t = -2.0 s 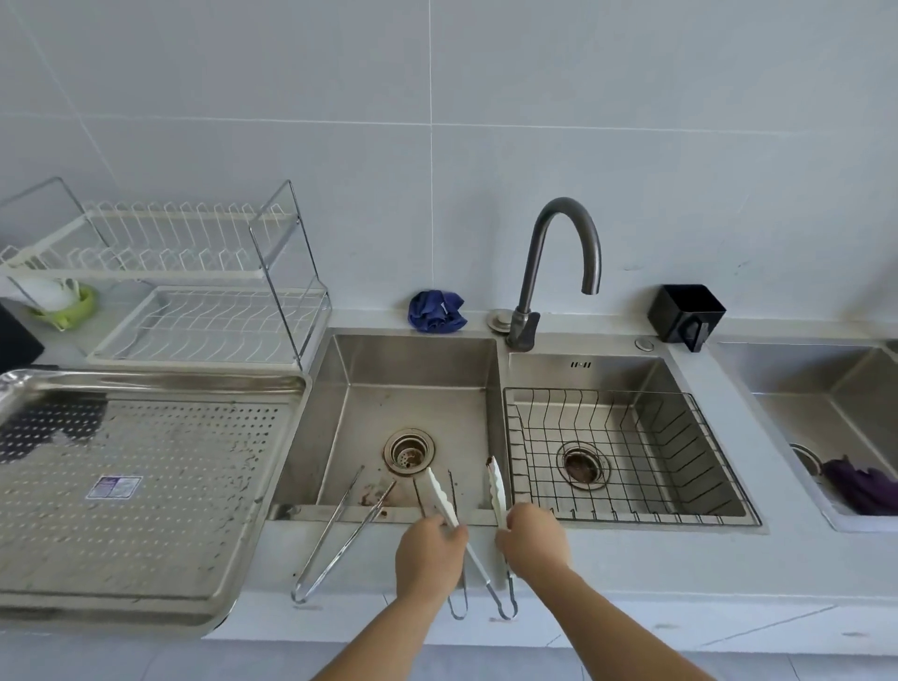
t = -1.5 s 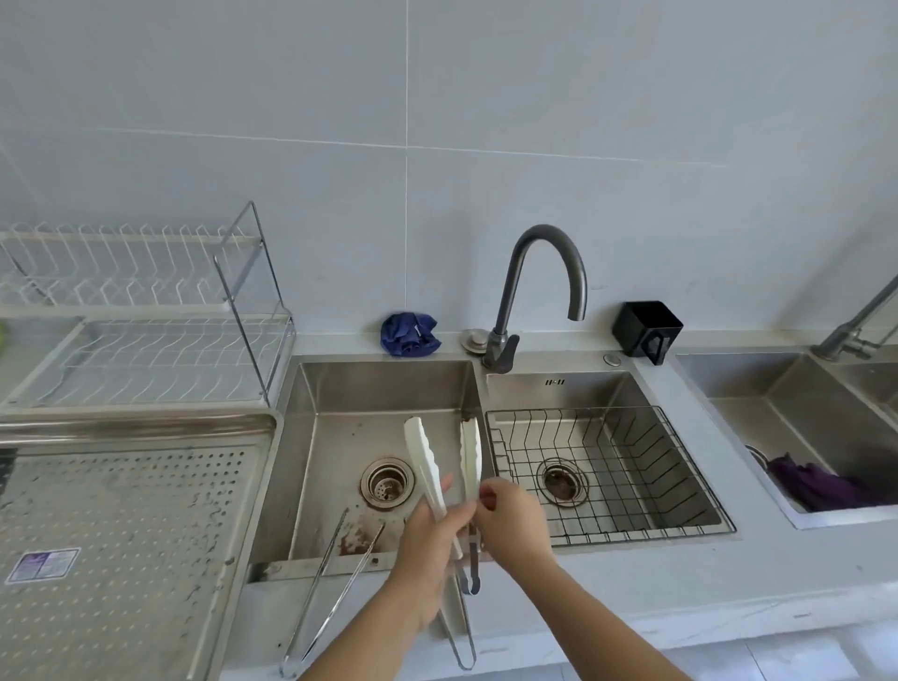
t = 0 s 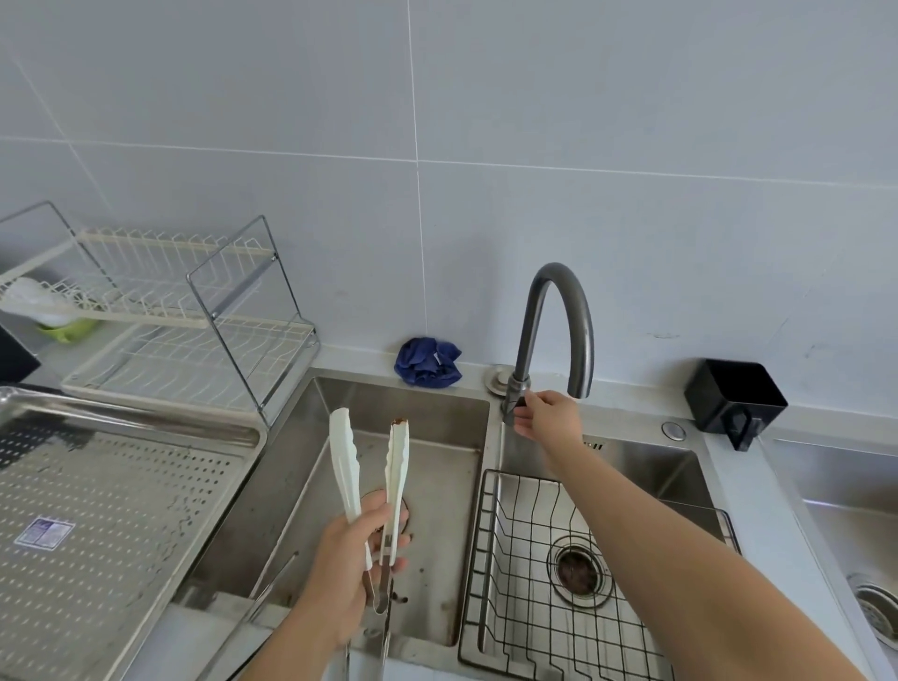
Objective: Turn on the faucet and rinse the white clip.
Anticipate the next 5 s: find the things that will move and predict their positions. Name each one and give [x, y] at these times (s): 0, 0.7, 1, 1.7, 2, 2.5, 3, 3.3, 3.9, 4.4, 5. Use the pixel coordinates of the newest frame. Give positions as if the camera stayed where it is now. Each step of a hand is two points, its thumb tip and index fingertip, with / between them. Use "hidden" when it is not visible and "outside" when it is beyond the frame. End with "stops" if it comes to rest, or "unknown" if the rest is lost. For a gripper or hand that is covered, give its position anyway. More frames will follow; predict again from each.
white tongs: [373, 506] [376, 511] [378, 507] [392, 507] [402, 501] [459, 501] [467, 501] [469, 506] [487, 507] [492, 500] [494, 496]
left hand: [393, 509]/[404, 502] [398, 518]/[406, 503] [399, 514]/[407, 499] [410, 519]/[418, 497] [424, 512]/[428, 494] [478, 522]/[482, 525] [485, 522]/[490, 519] [487, 526]/[495, 522] [503, 520]/[509, 521] [512, 511]/[518, 503] [512, 498]/[507, 508]
right hand: [531, 396]/[523, 404] [524, 403]/[519, 402] [529, 397]/[524, 404] [525, 397]/[530, 402] [537, 404]/[532, 410] [512, 423]/[497, 451] [508, 447]/[505, 450] [517, 456]/[505, 467] [539, 459]/[524, 471] [542, 463]/[536, 458] [522, 486]/[530, 464]

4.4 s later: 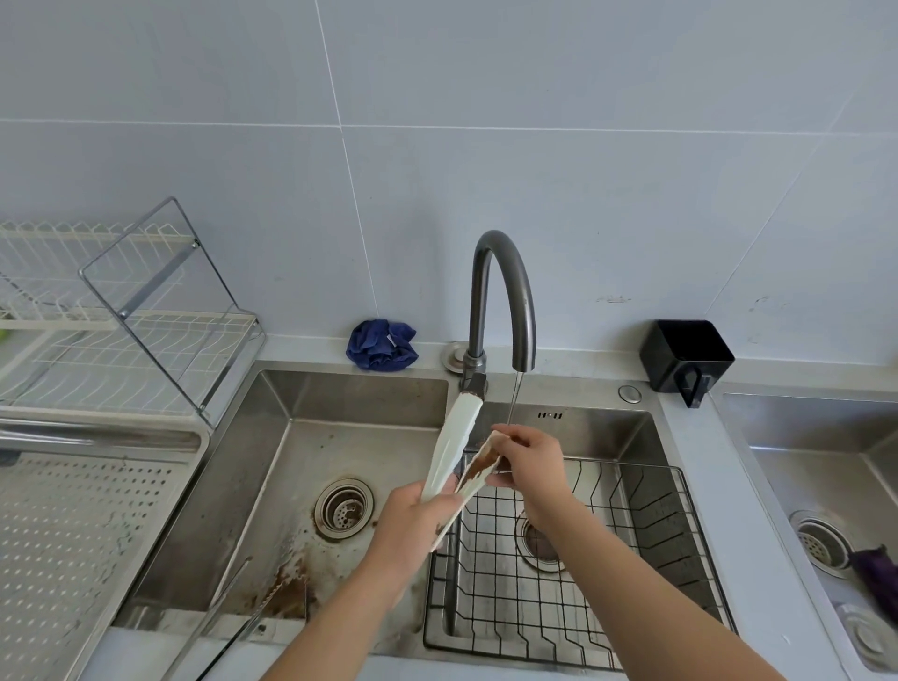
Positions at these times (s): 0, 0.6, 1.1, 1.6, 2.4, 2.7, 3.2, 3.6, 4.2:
white tongs: [448, 484] [450, 479] [451, 473] [445, 469] [475, 474] [468, 473] [476, 458] [485, 459] [471, 474]
left hand: [464, 495]/[473, 485] [465, 481]/[463, 491] [466, 477]/[472, 473] [459, 463]/[463, 461] [478, 480]/[484, 480] [472, 481]/[476, 495] [475, 468]/[482, 477] [488, 458]/[499, 469] [464, 474]/[480, 486]
right hand: [499, 440]/[493, 436] [480, 465]/[487, 442] [508, 427]/[496, 431] [514, 429]/[505, 424] [533, 420]/[522, 427] [507, 421]/[498, 430] [519, 412]/[512, 415] [516, 392]/[517, 391] [517, 398]/[500, 408]

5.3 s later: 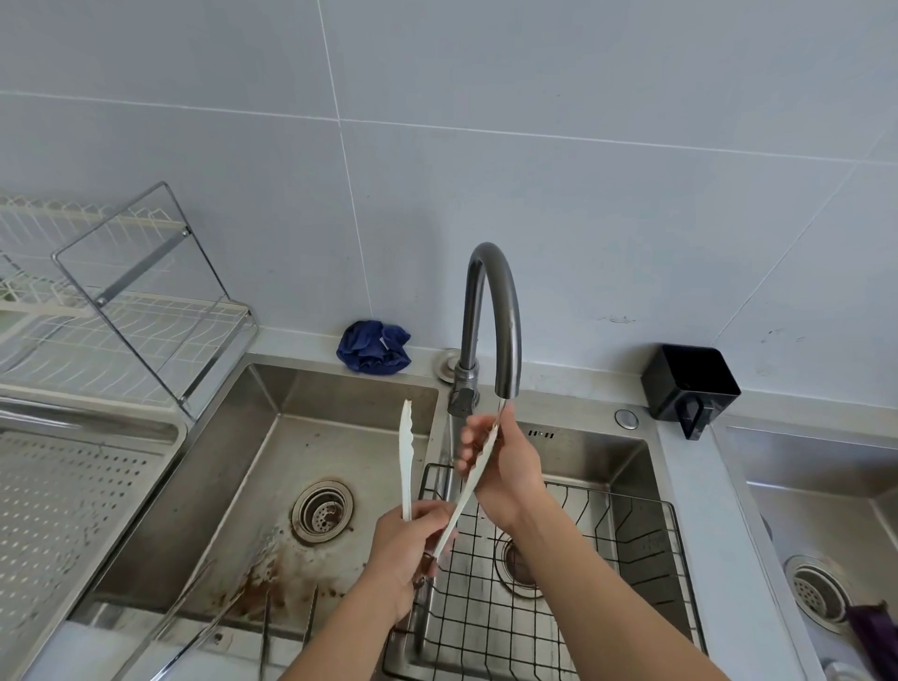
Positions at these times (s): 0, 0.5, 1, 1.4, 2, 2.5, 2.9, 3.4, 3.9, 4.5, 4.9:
white tongs: [438, 497] [430, 497] [429, 490] [457, 485] [468, 468] [463, 477] [455, 494] [457, 496] [452, 493] [440, 493] [443, 485]
left hand: [449, 518]/[457, 514] [439, 501]/[436, 494] [433, 499]/[433, 490] [473, 500]/[464, 495] [465, 457]/[477, 469] [474, 474]/[489, 489] [431, 467]/[482, 490] [465, 526]/[469, 502] [465, 534]/[464, 523] [452, 522]/[460, 500] [450, 513]/[460, 477]
right hand: [500, 404]/[467, 426] [489, 439]/[484, 425] [492, 439]/[478, 427] [505, 401]/[491, 433] [503, 416]/[455, 461] [491, 445]/[496, 442] [483, 462]/[478, 458] [509, 410]/[497, 444] [492, 440]/[485, 438] [491, 435]/[481, 441] [501, 437]/[488, 421]

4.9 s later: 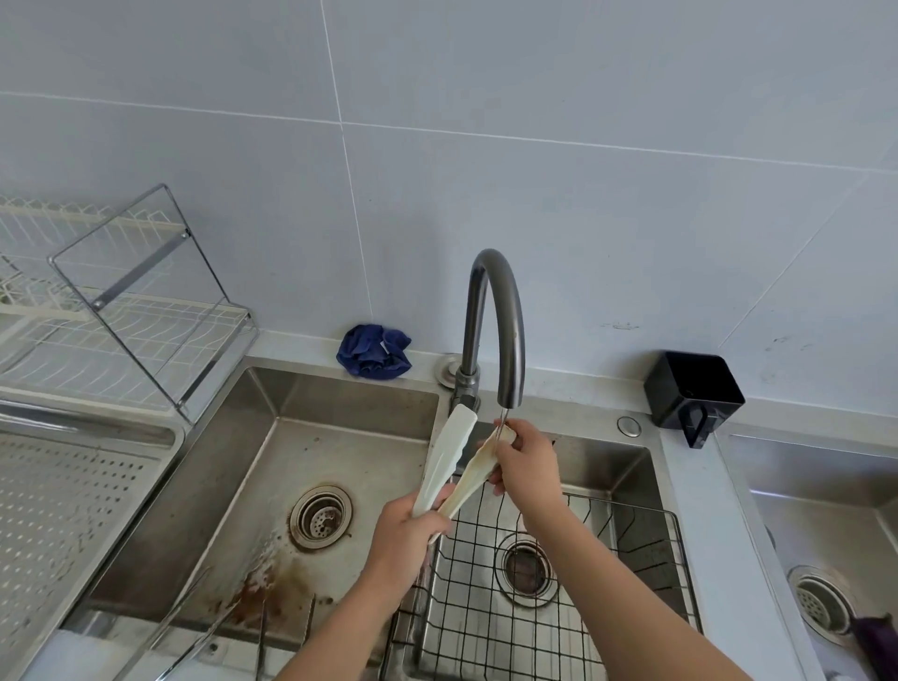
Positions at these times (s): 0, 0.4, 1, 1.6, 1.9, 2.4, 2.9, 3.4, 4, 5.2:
white tongs: [443, 494] [442, 498] [435, 501] [439, 502] [434, 511] [455, 497] [456, 489] [458, 483] [462, 488] [474, 503]
left hand: [450, 523]/[461, 486] [444, 530]/[462, 503] [441, 535]/[453, 499] [446, 528]/[460, 501] [437, 539]/[455, 511] [482, 494]/[481, 530] [478, 509]/[488, 515] [474, 489]/[478, 507] [450, 500]/[463, 519] [479, 531]/[492, 546]
right hand: [503, 445]/[489, 428] [498, 437]/[489, 415] [487, 450]/[477, 425] [482, 458]/[474, 451] [497, 454]/[483, 454] [451, 432]/[455, 449] [455, 450]/[465, 454] [466, 406]/[473, 434] [481, 406]/[461, 414] [476, 414]/[452, 462]

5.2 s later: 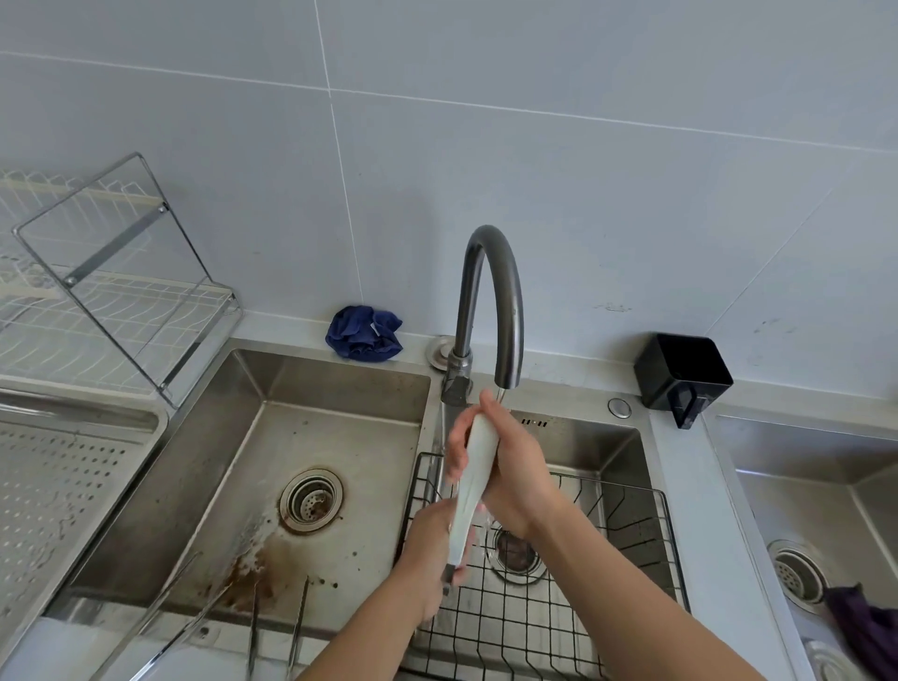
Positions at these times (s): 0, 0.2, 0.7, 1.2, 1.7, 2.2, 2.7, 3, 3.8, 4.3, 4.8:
white tongs: [469, 484] [471, 480] [462, 488] [455, 496] [453, 499] [456, 509] [479, 492] [484, 452] [469, 432] [453, 423] [489, 408]
left hand: [473, 511]/[486, 527] [466, 488]/[483, 517] [480, 494]/[473, 501] [444, 487]/[463, 495] [440, 497]/[451, 508] [451, 488]/[469, 517] [482, 483]/[496, 489] [487, 467]/[506, 465] [467, 439]/[467, 413] [452, 449]/[448, 414] [468, 419]/[480, 404]
right hand: [472, 395]/[448, 444] [443, 441]/[443, 440] [483, 404]/[471, 396] [516, 387]/[510, 413] [463, 409]/[465, 416] [452, 417]/[442, 413] [476, 406]/[458, 406] [494, 410]/[479, 421] [491, 399]/[462, 401] [464, 409]/[464, 425] [495, 406]/[505, 410]

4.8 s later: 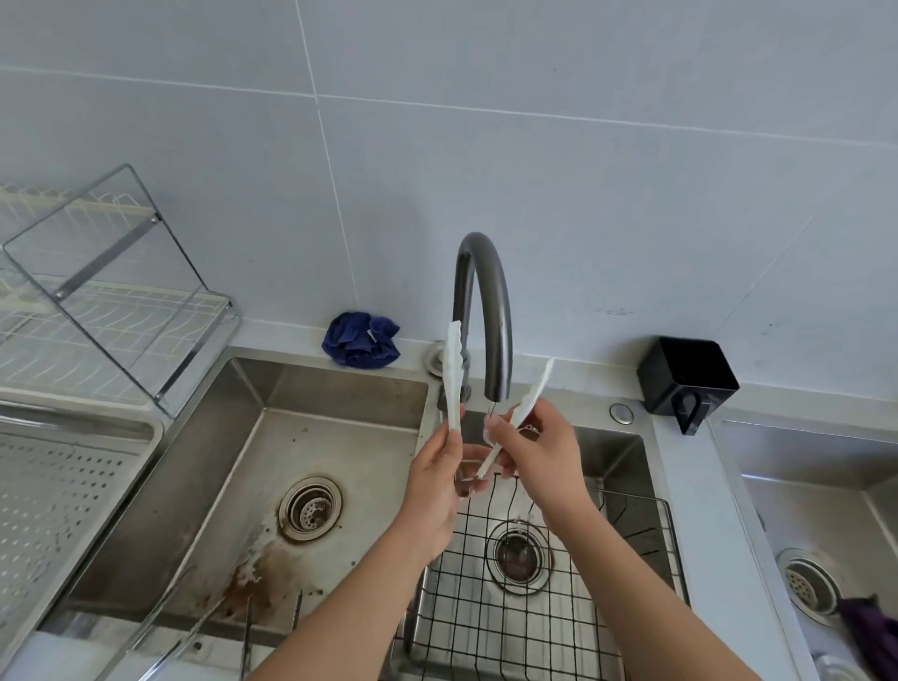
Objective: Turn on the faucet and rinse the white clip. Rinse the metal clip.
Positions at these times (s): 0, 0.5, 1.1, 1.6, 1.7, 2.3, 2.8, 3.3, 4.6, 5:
white tongs: [483, 418] [497, 422] [472, 443] [530, 508] [540, 538] [568, 589] [578, 610] stops
short metal tongs: [264, 653] [264, 653] [264, 653] [264, 653] [264, 653] [264, 653] [264, 653] [258, 669] [342, 556] [428, 545]
left hand: [462, 430]/[474, 414] [482, 437]/[500, 456] [448, 458]/[474, 473] [428, 538]/[438, 515] [426, 550]/[431, 513] [435, 588]/[429, 519] [425, 587]/[417, 529] [303, 670]/[244, 670] [393, 596]/[357, 536] [435, 576]/[411, 528]
right hand: [488, 417]/[499, 421] [477, 405]/[504, 428] [462, 409]/[454, 415] [494, 455]/[504, 456] [496, 494]/[519, 481] [526, 601]/[577, 526] [463, 606]/[477, 574] [463, 617]/[470, 588] [453, 572]/[457, 561] [438, 530]/[431, 542]

